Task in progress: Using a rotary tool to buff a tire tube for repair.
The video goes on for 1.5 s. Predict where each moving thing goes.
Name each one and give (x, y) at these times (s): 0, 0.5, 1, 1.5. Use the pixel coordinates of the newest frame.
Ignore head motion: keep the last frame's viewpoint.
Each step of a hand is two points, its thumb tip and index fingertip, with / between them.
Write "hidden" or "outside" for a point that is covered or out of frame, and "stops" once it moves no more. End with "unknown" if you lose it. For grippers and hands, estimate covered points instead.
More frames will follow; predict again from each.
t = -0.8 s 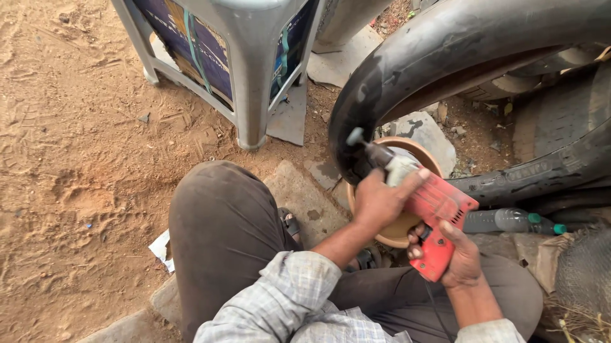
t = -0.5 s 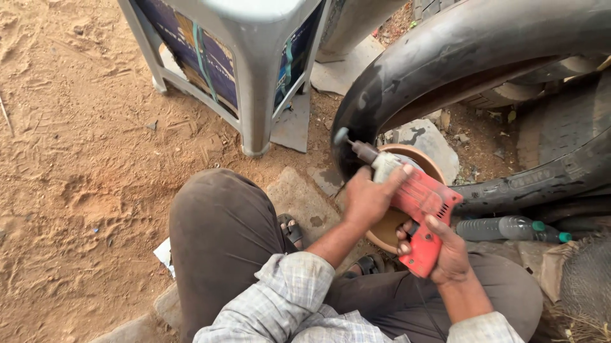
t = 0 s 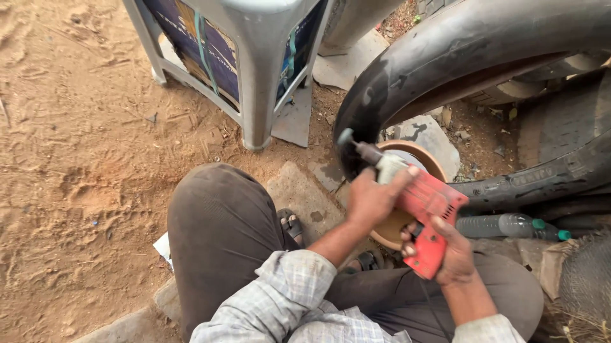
red electric drill with buffing bit: (421, 194) (440, 206) (419, 200) (402, 195)
left hand: (413, 171)/(390, 173) (434, 184)/(408, 184) (412, 175)/(386, 179) (395, 174)/(371, 180)
right hand: (439, 220)/(414, 220) (458, 234)/(431, 238) (437, 224)/(413, 226) (416, 218)/(400, 217)

